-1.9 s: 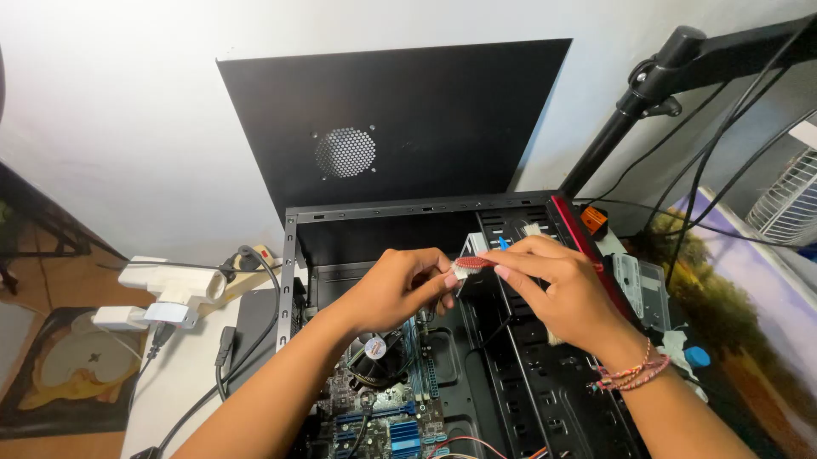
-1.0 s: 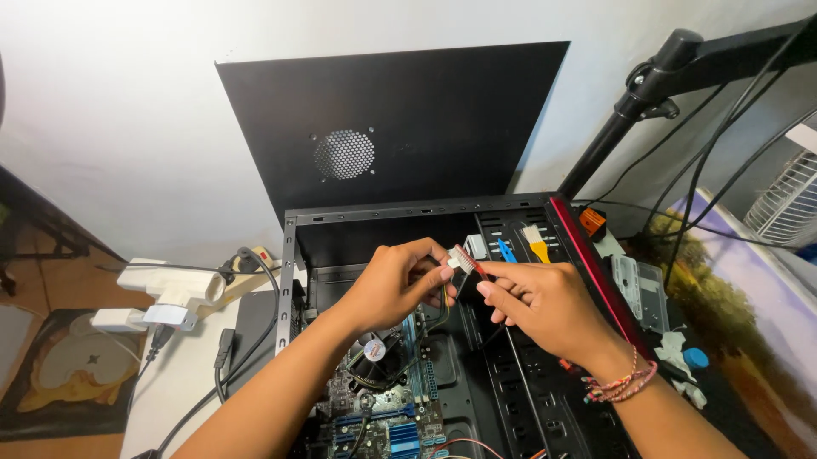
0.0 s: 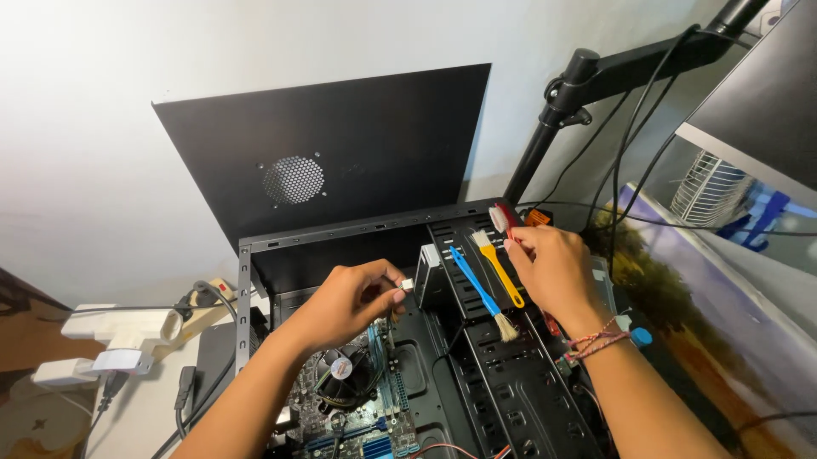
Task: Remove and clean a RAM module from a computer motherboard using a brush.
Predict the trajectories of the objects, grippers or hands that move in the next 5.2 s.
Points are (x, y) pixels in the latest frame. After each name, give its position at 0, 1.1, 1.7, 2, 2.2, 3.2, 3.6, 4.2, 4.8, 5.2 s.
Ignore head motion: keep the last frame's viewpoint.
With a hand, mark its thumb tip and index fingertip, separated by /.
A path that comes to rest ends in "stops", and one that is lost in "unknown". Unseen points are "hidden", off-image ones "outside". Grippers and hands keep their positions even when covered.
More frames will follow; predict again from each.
red toothbrush: (513, 242) (531, 319) (485, 249) (484, 240) (465, 240) stops
yellow-handled brush: (498, 269) (498, 269) (498, 269) (498, 269) (467, 251) (410, 276) (401, 268) (406, 266) (415, 263) (415, 273)
right hand: (509, 242)/(512, 231) (516, 287)/(518, 258) (480, 250)/(481, 232) (483, 243)/(486, 237) (474, 251)/(487, 255) (427, 288)/(433, 279) (439, 283)/(429, 266) (444, 277)/(434, 264) (454, 272)/(444, 256) (446, 283)/(432, 268)

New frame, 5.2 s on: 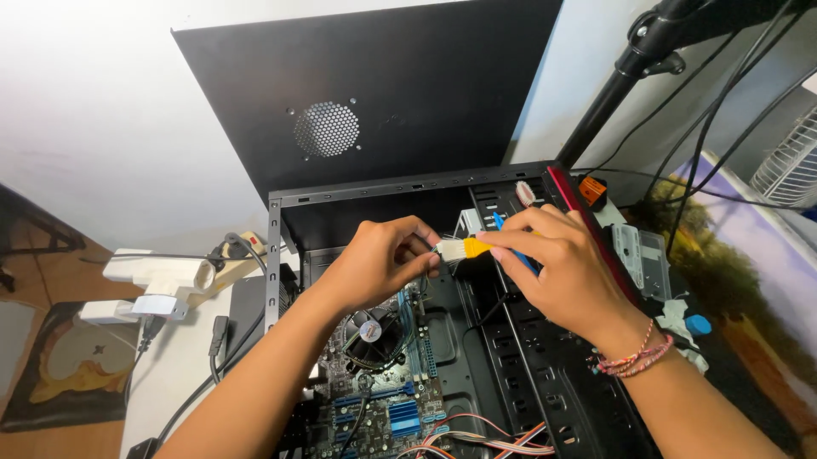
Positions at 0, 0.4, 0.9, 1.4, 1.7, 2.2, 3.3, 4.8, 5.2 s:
yellow-handled brush: (480, 246) (485, 239) (480, 247) (480, 238) (477, 253) (476, 252) (482, 242) (495, 241) (497, 236)
right hand: (496, 255)/(481, 238) (500, 246)/(488, 231) (493, 254)/(490, 245) (498, 242)/(496, 235) (494, 256)/(493, 249) (498, 258)/(485, 240) (505, 246)/(497, 233) (505, 246)/(493, 240) (509, 243)/(498, 234)

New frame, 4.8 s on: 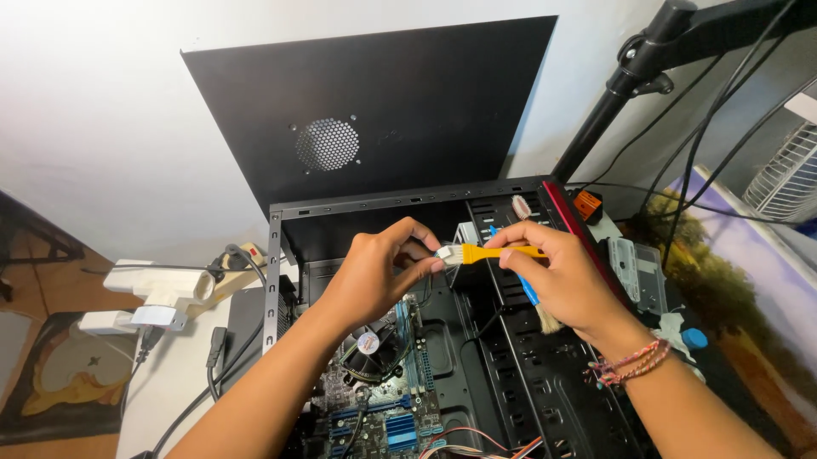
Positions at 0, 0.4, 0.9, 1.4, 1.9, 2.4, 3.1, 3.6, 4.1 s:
yellow-handled brush: (493, 252) (495, 248) (494, 257) (498, 244) (498, 244) (505, 237) (505, 240) (501, 247) (499, 256)
right hand: (502, 257)/(490, 251) (506, 255)/(496, 246) (497, 262)/(491, 261) (505, 251)/(501, 245) (507, 252)/(503, 240) (510, 243)/(512, 229) (510, 244)/(511, 230) (508, 253)/(509, 241) (505, 263)/(504, 250)

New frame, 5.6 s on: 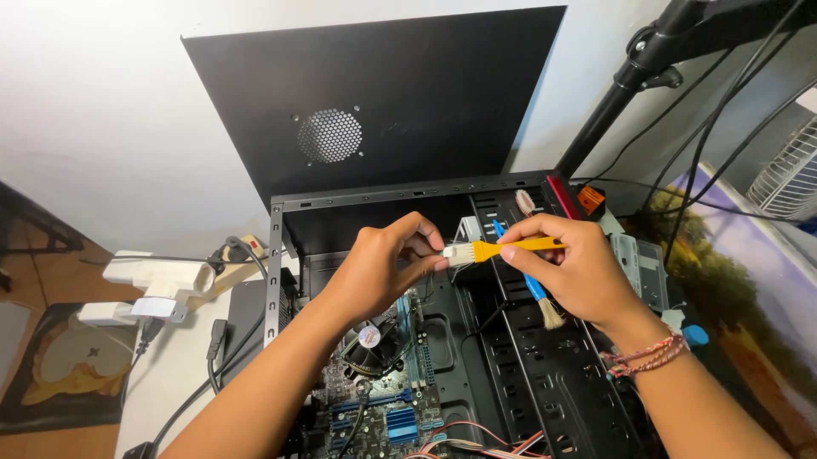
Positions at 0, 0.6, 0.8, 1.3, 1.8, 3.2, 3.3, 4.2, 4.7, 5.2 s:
yellow-handled brush: (503, 249) (507, 244) (503, 256) (508, 248) (506, 243) (550, 210) (548, 210) (520, 235) (519, 264) (520, 264)
CPU fan cable with white connector: (449, 252) (449, 253) (451, 256) (455, 253) (453, 254) (436, 250) (437, 248) (445, 237) (403, 273) (436, 281)
left hand: (443, 263)/(432, 248) (445, 265)/(436, 246) (446, 267)/(439, 250) (446, 265)/(438, 246) (445, 264)/(439, 249) (428, 272)/(430, 247) (425, 279)/(430, 250) (425, 288)/(427, 272) (392, 302)/(399, 270) (344, 297)/(347, 296)
right hand: (507, 252)/(504, 247) (513, 249)/(510, 242) (504, 262)/(507, 251) (513, 251)/(514, 246) (510, 248)/(506, 241) (549, 212)/(555, 197) (558, 201)/(556, 192) (509, 251)/(507, 224) (474, 264)/(468, 244) (390, 322)/(370, 295)

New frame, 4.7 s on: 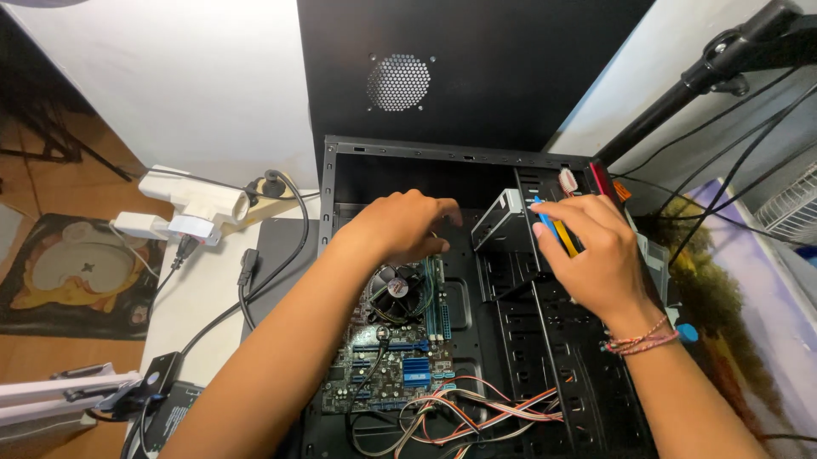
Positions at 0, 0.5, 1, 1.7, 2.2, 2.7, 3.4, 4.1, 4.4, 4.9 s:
CPU fan cable with white connector: (440, 229) (470, 243) stops
left hand: (444, 251)/(452, 223) (385, 241)/(386, 241) (375, 250)/(381, 241) (373, 261)/(375, 250) (403, 246)/(398, 253) (411, 237)/(387, 249) (410, 236)/(384, 253) (394, 253)/(397, 249) (400, 248)/(396, 250) (402, 252)/(399, 252)
right hand: (540, 227)/(540, 207) (441, 269)/(425, 241) (440, 256)/(429, 241) (438, 277)/(418, 247) (399, 307)/(409, 263) (400, 309)/(410, 264) (403, 310)/(410, 267) (404, 313)/(407, 261) (408, 314)/(406, 257) (404, 313)/(402, 255)

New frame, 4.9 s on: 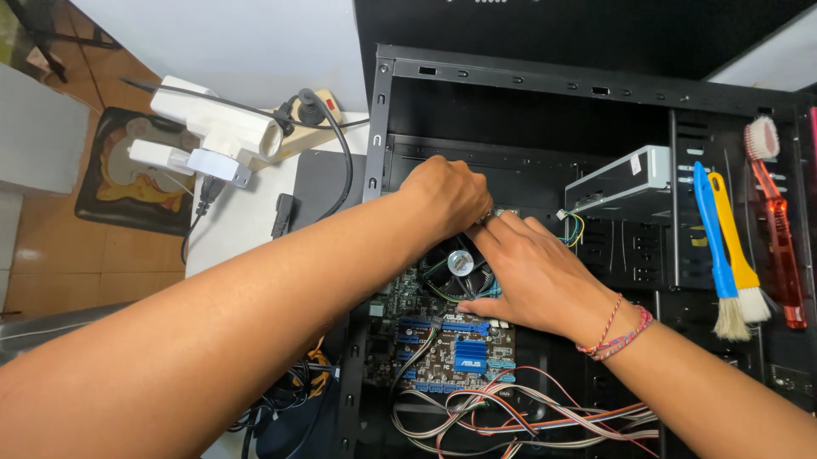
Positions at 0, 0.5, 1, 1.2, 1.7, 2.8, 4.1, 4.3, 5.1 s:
CPU fan cable with white connector: (562, 214) (562, 214) (562, 214) (562, 214) (562, 214) (562, 214) (562, 214) (530, 194) (539, 287)
left hand: (468, 213)/(464, 211) (460, 210)/(459, 209) (431, 229)/(449, 207) (448, 230)/(457, 198) (434, 315)/(462, 210) (434, 306)/(465, 211) (488, 225)/(493, 227) (489, 228)/(493, 227) (491, 239)/(487, 218)
right hand: (464, 308)/(469, 229) (468, 309)/(471, 233) (496, 308)/(477, 228) (524, 273)/(503, 219) (504, 246)/(504, 245) (506, 248)/(516, 254) (531, 250)/(531, 205) (539, 248)/(544, 238) (540, 304)/(541, 278)

